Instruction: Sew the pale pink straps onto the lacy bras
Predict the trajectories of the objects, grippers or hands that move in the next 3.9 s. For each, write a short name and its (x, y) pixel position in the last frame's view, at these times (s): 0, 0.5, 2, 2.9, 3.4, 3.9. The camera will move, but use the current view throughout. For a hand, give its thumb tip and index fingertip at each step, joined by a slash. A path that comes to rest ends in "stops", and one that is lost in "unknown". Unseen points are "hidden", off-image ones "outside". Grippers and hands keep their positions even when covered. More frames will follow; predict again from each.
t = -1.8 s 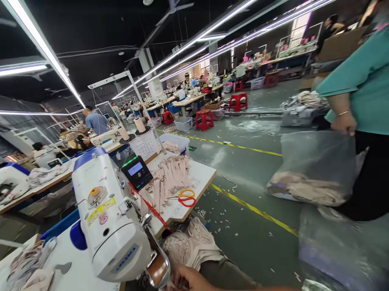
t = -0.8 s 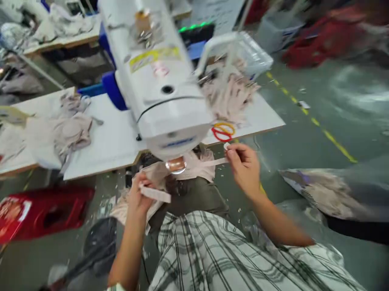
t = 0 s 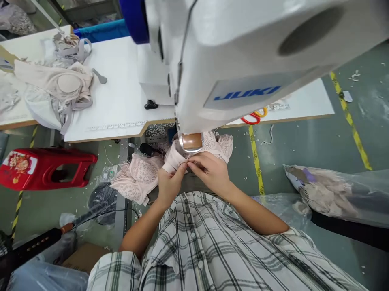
pale pink lacy bra with strap: (198, 153) (200, 154) (213, 147) (216, 145) (184, 154) (181, 143)
left hand: (188, 163)/(188, 157) (192, 174)/(192, 174) (205, 167)/(205, 165) (207, 162)/(202, 161) (152, 177)/(146, 138) (181, 158)/(193, 143)
right hand: (191, 162)/(189, 162) (195, 171)/(195, 172) (210, 167)/(210, 163) (209, 164)/(205, 165) (209, 161)/(202, 162) unknown

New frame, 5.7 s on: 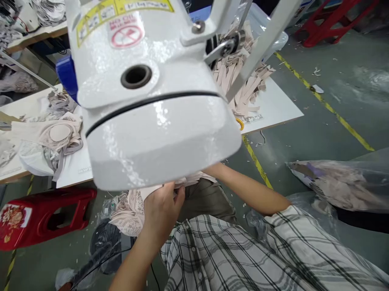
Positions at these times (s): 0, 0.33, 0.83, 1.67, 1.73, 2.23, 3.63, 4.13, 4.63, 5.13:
pale pink lacy bra with strap: (179, 182) (184, 178) (191, 172) (185, 175) (185, 175) (211, 181) (199, 177) (205, 168) (203, 171) (201, 174)
red and yellow scissors: (239, 124) (239, 124) (239, 124) (239, 124) (239, 124) (239, 124) (239, 124) (239, 124) (238, 117) (241, 192)
left hand: (179, 187)/(174, 168) (178, 187)/(172, 168) (181, 185)/(174, 166) (181, 191)/(160, 169) (182, 191)/(160, 170) (206, 224)/(208, 203) (183, 198)/(186, 202) (184, 189)/(181, 196) unknown

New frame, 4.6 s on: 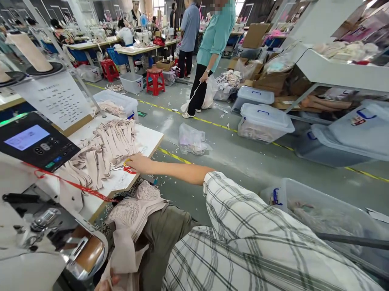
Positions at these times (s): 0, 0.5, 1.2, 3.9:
pale pink lacy bra with strap: (124, 232) (121, 238) (117, 262) outside
red and yellow scissors: (129, 167) (152, 224) (143, 262) (97, 197)
right hand: (129, 167)/(127, 164) (155, 230)/(144, 219) (147, 264)/(137, 262) outside/(100, 288)

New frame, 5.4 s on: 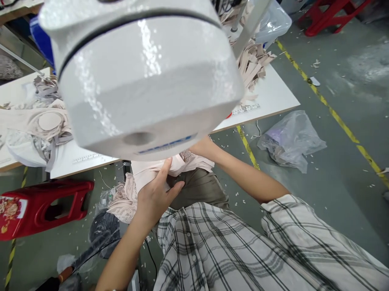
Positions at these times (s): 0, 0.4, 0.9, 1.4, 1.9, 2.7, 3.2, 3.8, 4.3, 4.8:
pale pink lacy bra with strap: (173, 166) (174, 166) (172, 165) (167, 164) (170, 163) (186, 165) (193, 164) stops
left hand: (177, 181)/(167, 158) (175, 181)/(167, 158) (177, 182)/(167, 159) (177, 183)/(165, 161) (179, 183)/(163, 161) (211, 206)/(198, 177) (203, 204)/(203, 184) (197, 198)/(203, 209) (194, 200)/(199, 211) (193, 201)/(198, 210)
right hand: (170, 136)/(172, 136) (171, 135)/(172, 136) (173, 136)/(172, 135) (187, 141)/(186, 142) (188, 151)/(187, 152) (201, 169)/(196, 169) (212, 167)/(208, 169) (215, 187)/(213, 194) (207, 191)/(207, 195) (207, 191)/(206, 196)

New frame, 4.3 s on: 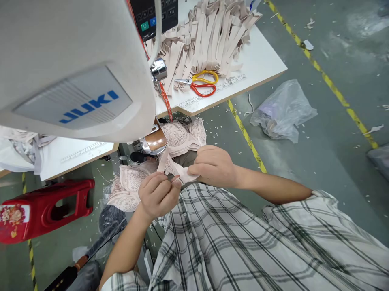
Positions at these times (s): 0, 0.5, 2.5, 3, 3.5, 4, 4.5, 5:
pale pink lacy bra with strap: (181, 150) (181, 150) (204, 135) (193, 135) (180, 136) stops
pale pink lacy bra: hidden hidden (124, 187) (119, 198) (121, 193) (241, 197) (205, 169) (206, 165)
left hand: (176, 179)/(180, 189) (175, 181)/(179, 188) (151, 158)/(149, 149) (149, 180)/(146, 175) unknown
right hand: (188, 169)/(190, 174) (188, 169)/(188, 174) (290, 92)/(274, 97) unknown

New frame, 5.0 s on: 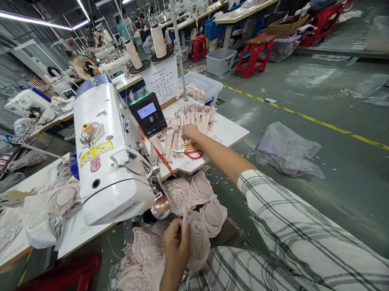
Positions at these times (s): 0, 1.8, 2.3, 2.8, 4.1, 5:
pale pink lacy bra: (201, 230) (161, 229) (162, 227) (164, 225) (168, 221) (163, 221)
left hand: (185, 222)/(187, 232) (159, 214)/(163, 208) (159, 213)/(163, 208) (160, 213)/(163, 208) (150, 223)/(153, 216) (154, 215)/(156, 208)

